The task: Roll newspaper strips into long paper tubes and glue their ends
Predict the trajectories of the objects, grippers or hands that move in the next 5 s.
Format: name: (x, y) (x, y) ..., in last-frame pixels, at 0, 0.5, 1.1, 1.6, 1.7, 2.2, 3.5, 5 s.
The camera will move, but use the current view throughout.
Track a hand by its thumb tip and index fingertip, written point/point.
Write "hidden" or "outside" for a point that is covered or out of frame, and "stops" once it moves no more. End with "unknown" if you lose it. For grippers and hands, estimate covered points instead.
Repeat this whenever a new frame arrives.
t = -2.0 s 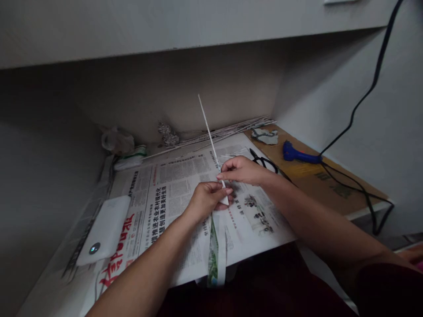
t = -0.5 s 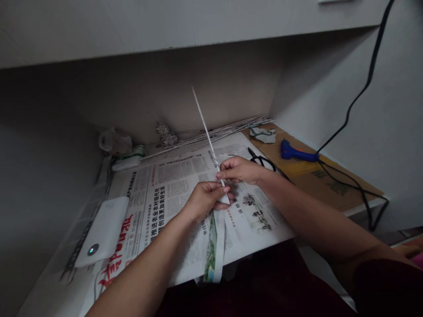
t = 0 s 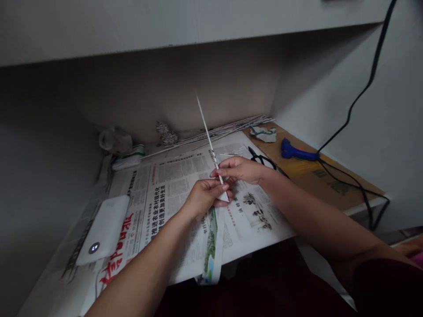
rolled newspaper tube: (211, 145) (213, 143) (213, 142) (212, 141) (214, 139) (217, 141) (217, 134) (213, 130)

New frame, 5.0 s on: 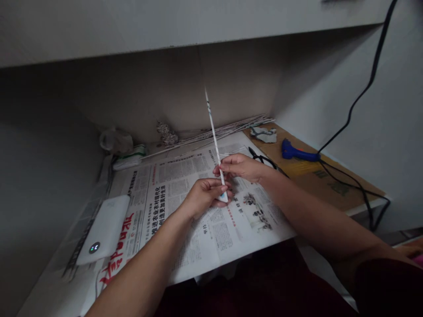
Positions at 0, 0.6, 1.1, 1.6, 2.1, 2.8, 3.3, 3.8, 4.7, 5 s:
rolled newspaper tube: (213, 130) (213, 130) (213, 129) (214, 128) (214, 125) (211, 127) (212, 126) (214, 123) (214, 120) (221, 116)

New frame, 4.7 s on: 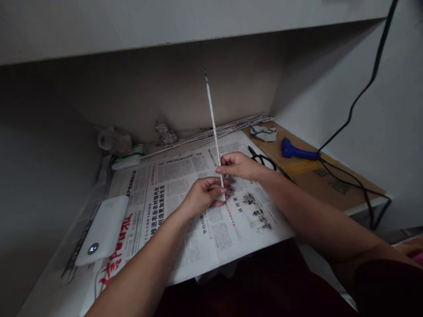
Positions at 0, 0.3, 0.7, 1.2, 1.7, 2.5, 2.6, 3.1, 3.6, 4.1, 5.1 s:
rolled newspaper tube: (213, 119) (220, 114) (229, 113) (262, 112) (244, 151) (216, 182) (214, 179) (209, 182) (206, 188) (207, 200) (210, 213)
left hand: (229, 190)/(230, 183) (228, 189)/(230, 183) (227, 190)/(228, 179) (205, 179)/(203, 175) (162, 166)/(160, 166) (150, 161)/(153, 161) (149, 161)/(152, 161) (142, 158)/(146, 158) (131, 162)/(136, 164) (138, 160)/(145, 163) (158, 159)/(162, 163)
right hand: (217, 170)/(224, 171) (216, 171)/(222, 172) (217, 166)/(218, 169) (220, 155)/(216, 159) (221, 155)/(213, 156) (210, 186)/(209, 176) (212, 184)/(216, 182) (207, 183)/(213, 189) (203, 182)/(208, 194) (198, 205)/(200, 205) (184, 188)/(185, 200)

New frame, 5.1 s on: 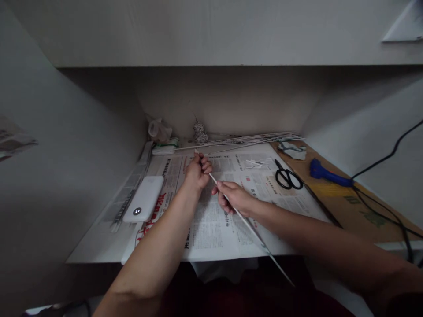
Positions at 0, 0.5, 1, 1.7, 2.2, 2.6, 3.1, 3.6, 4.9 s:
rolled newspaper tube: (235, 210) (244, 212) (244, 212) (237, 210) (244, 204) (244, 206) (243, 208) (243, 210) (250, 209)
left hand: (197, 153)/(201, 156) (192, 153)/(195, 155) (204, 153)/(207, 156) (208, 151)/(211, 156) (214, 154)/(216, 157) (214, 154)/(217, 158) stops
right hand: (217, 181)/(215, 192) (254, 236)/(252, 242) (241, 211)/(244, 210) (219, 177)/(218, 189) (223, 174)/(222, 184) (222, 177)/(222, 184) (222, 176)/(220, 185) (222, 177)/(222, 186) (223, 175)/(225, 184)

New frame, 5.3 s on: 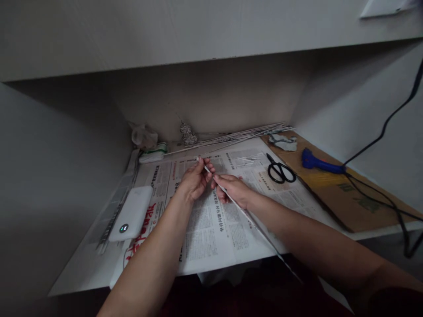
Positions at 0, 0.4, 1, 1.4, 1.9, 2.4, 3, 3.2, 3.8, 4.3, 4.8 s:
rolled newspaper tube: (241, 210) (243, 212) (234, 205) (221, 208) (225, 213) (225, 213) (236, 214) (239, 209) (239, 211) (236, 209) (240, 210)
left hand: (201, 158)/(208, 161) (197, 156)/(203, 160) (177, 154)/(184, 157) (165, 153)/(172, 156) (164, 154)/(168, 157) (168, 153)/(174, 156) (193, 154)/(198, 160) (192, 153)/(199, 159) (195, 154)/(203, 158) (194, 155)/(200, 159) (199, 155)/(206, 160)
right hand: (215, 175)/(214, 186) (214, 177)/(212, 191) (210, 186)/(215, 197) (207, 191)/(210, 206) (207, 190)/(210, 210) (205, 191)/(209, 204) (209, 184)/(209, 198) (210, 185)/(213, 192) (212, 186)/(216, 194) (211, 181)/(210, 192) (213, 177)/(213, 188)

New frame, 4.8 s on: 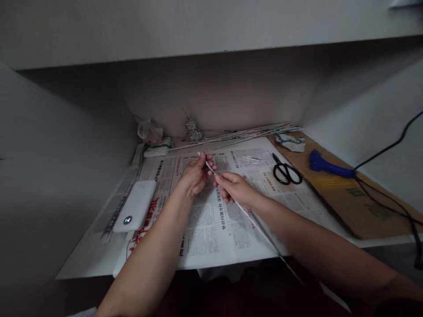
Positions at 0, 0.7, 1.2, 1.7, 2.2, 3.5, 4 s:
left hand: (204, 152)/(211, 157) (208, 153)/(215, 157) (211, 157)/(216, 154) (206, 154)/(214, 155) (203, 153)/(210, 155) (192, 151)/(199, 154) (196, 151)/(204, 155)
right hand: (217, 174)/(217, 185) (220, 173)/(222, 184) (221, 171)/(222, 184) (219, 173)/(218, 184) (219, 172)/(218, 185) (213, 185)/(219, 190) (212, 181)/(210, 189)

